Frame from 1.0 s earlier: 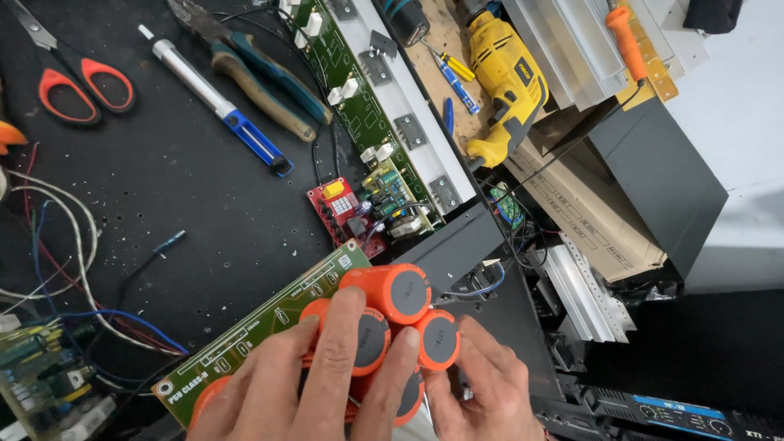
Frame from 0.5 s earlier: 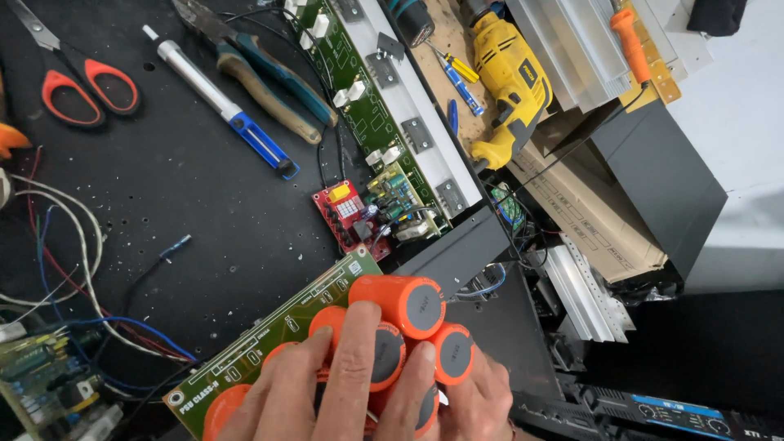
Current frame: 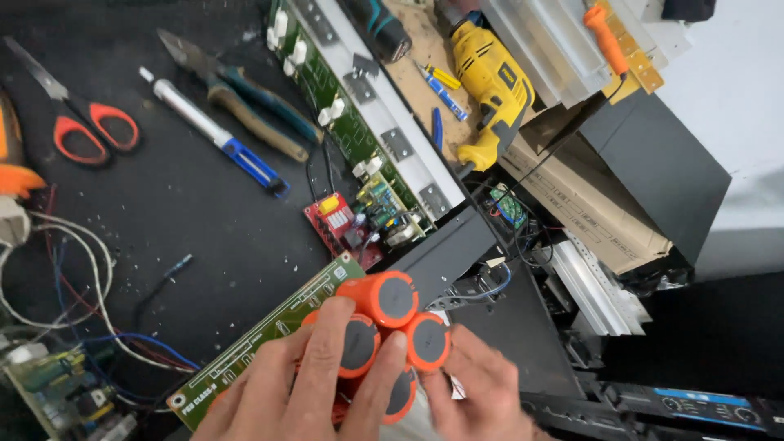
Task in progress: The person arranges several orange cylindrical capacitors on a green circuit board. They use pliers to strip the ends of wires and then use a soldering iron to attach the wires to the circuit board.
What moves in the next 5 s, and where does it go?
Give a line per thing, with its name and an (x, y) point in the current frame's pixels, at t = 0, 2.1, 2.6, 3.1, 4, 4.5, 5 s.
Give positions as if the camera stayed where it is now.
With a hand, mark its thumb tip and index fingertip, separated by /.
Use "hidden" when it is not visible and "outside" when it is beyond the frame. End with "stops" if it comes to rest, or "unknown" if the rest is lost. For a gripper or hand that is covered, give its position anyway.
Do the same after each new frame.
green circuit board with orange capacitors: (312, 365) (194, 234) (242, 206) stops
orange-handled soldering iron: (598, 25) (598, 25) (621, 37) (644, 50) (509, 159) (502, 160) (486, 158)
thin silver solder wire: hidden hidden hidden (72, 277) (186, 192) (182, 365) (183, 354)
left hand: (396, 347)/(343, 303) (177, 197)/(195, 150) (106, 287)/(87, 255) (45, 322)/(78, 287) (203, 213)/(203, 183) (300, 222)/(314, 205) (306, 220)/(318, 203)

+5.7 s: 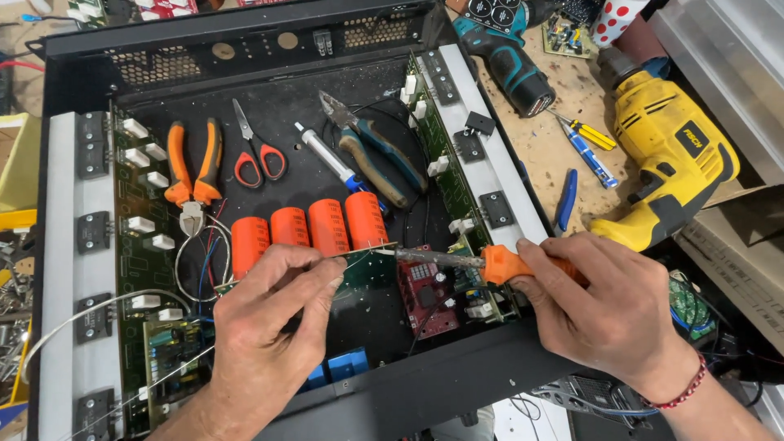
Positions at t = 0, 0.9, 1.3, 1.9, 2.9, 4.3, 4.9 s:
thin silver solder wire: (184, 365) (194, 358) (197, 358) (195, 358) (200, 353) (210, 241) (151, 407)
left hand: (330, 278)/(342, 264) (337, 277)/(349, 263) (336, 277)/(348, 263) (337, 275)/(348, 263) (345, 268)/(355, 260) (160, 258)/(193, 232) (315, 308)/(311, 276)
right hand: (518, 273)/(521, 251) (516, 273)/(521, 250) (517, 272)/(523, 250) (514, 272)/(518, 249) (514, 273)/(518, 251) (524, 288)/(526, 258) (520, 286)/(524, 262)

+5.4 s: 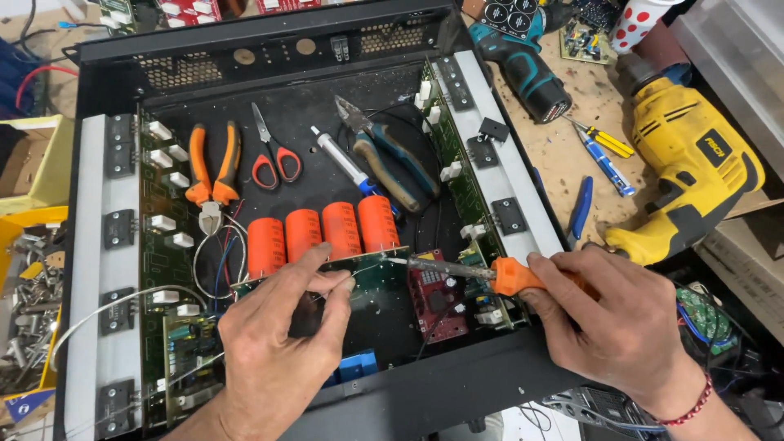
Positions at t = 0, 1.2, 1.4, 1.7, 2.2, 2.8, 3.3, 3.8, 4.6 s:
orange-handled soldering iron: (502, 276) (499, 272) (499, 272) (499, 272) (498, 273) (500, 272) (499, 272) (501, 275) (519, 272)
thin silver solder wire: (196, 369) (208, 356) (210, 355) (209, 355) (213, 352) (218, 348) (218, 348) (213, 356) (224, 342)
left hand: (339, 277)/(330, 252) (344, 270)/(330, 247) (345, 270)/(332, 246) (346, 268)/(334, 246) (350, 267)/(337, 246) (356, 265)/(344, 253) (358, 263)/(351, 258) (353, 265)/(353, 264) (369, 253)/(361, 237)
right hand: (527, 284)/(533, 266) (520, 281)/(532, 264) (519, 283)/(531, 266) (520, 284)/(533, 265) (519, 285)/(531, 263) (520, 284)/(533, 262) (520, 285)/(534, 266) (522, 287)/(535, 269) (539, 285)/(552, 266)

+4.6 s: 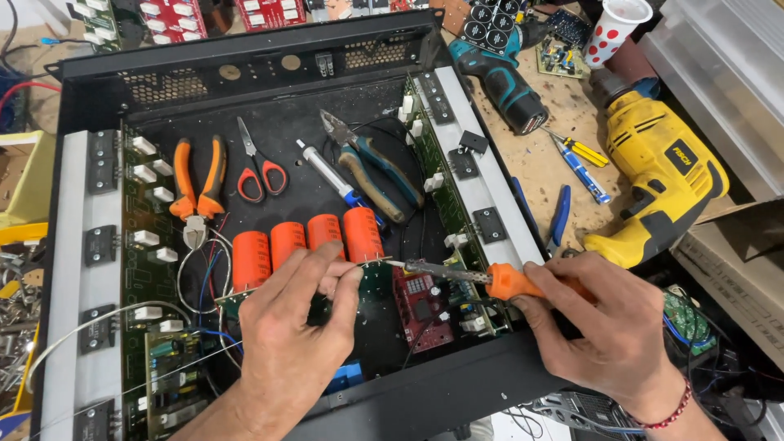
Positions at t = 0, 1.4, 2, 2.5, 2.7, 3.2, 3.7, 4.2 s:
thin silver solder wire: (206, 358) (222, 349) (225, 350) (189, 368) (177, 399) (172, 410) (207, 370) (212, 360)
left hand: (351, 265)/(343, 250) (363, 268)/(358, 256) (370, 266)/(363, 264) (325, 282)/(340, 260) (330, 304)/(341, 277) (330, 321)/(358, 311) (344, 292)/(340, 283) (349, 282)/(340, 280)

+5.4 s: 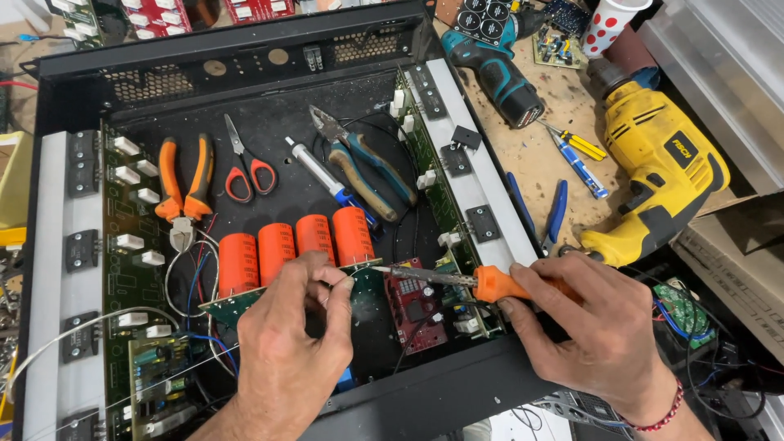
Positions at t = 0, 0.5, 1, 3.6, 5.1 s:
green circuit board with orange capacitors: (299, 260) (298, 260) (299, 260) (296, 280) (296, 347)
orange-handled soldering iron: (484, 283) (483, 282) (485, 283) hidden outside
left hand: (339, 283)/(332, 276) (342, 283)/(333, 279) (345, 282)/(340, 274) outside outside/(186, 358)
right hand: (502, 297)/(512, 279) (503, 297)/(511, 277) (503, 296)/(514, 278) (778, 100)/outside (335, 426)/(354, 365)

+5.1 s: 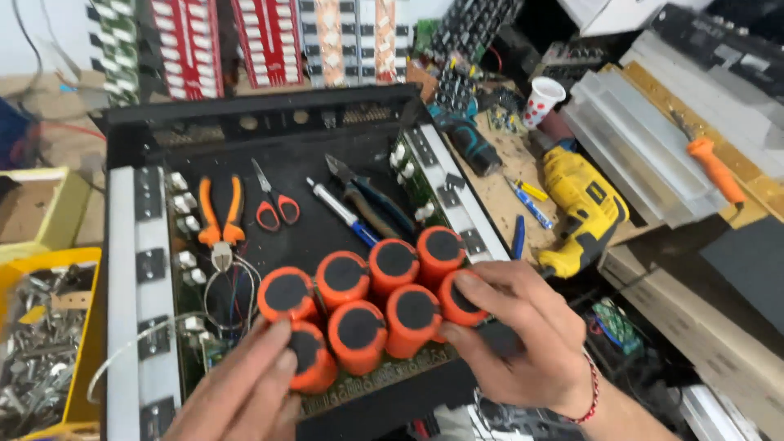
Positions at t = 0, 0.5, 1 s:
green circuit board with orange capacitors: (370, 318) (402, 370) (368, 383)
right hand: (446, 326)/(464, 279) (456, 399)/(470, 362) (368, 213)/(383, 210)

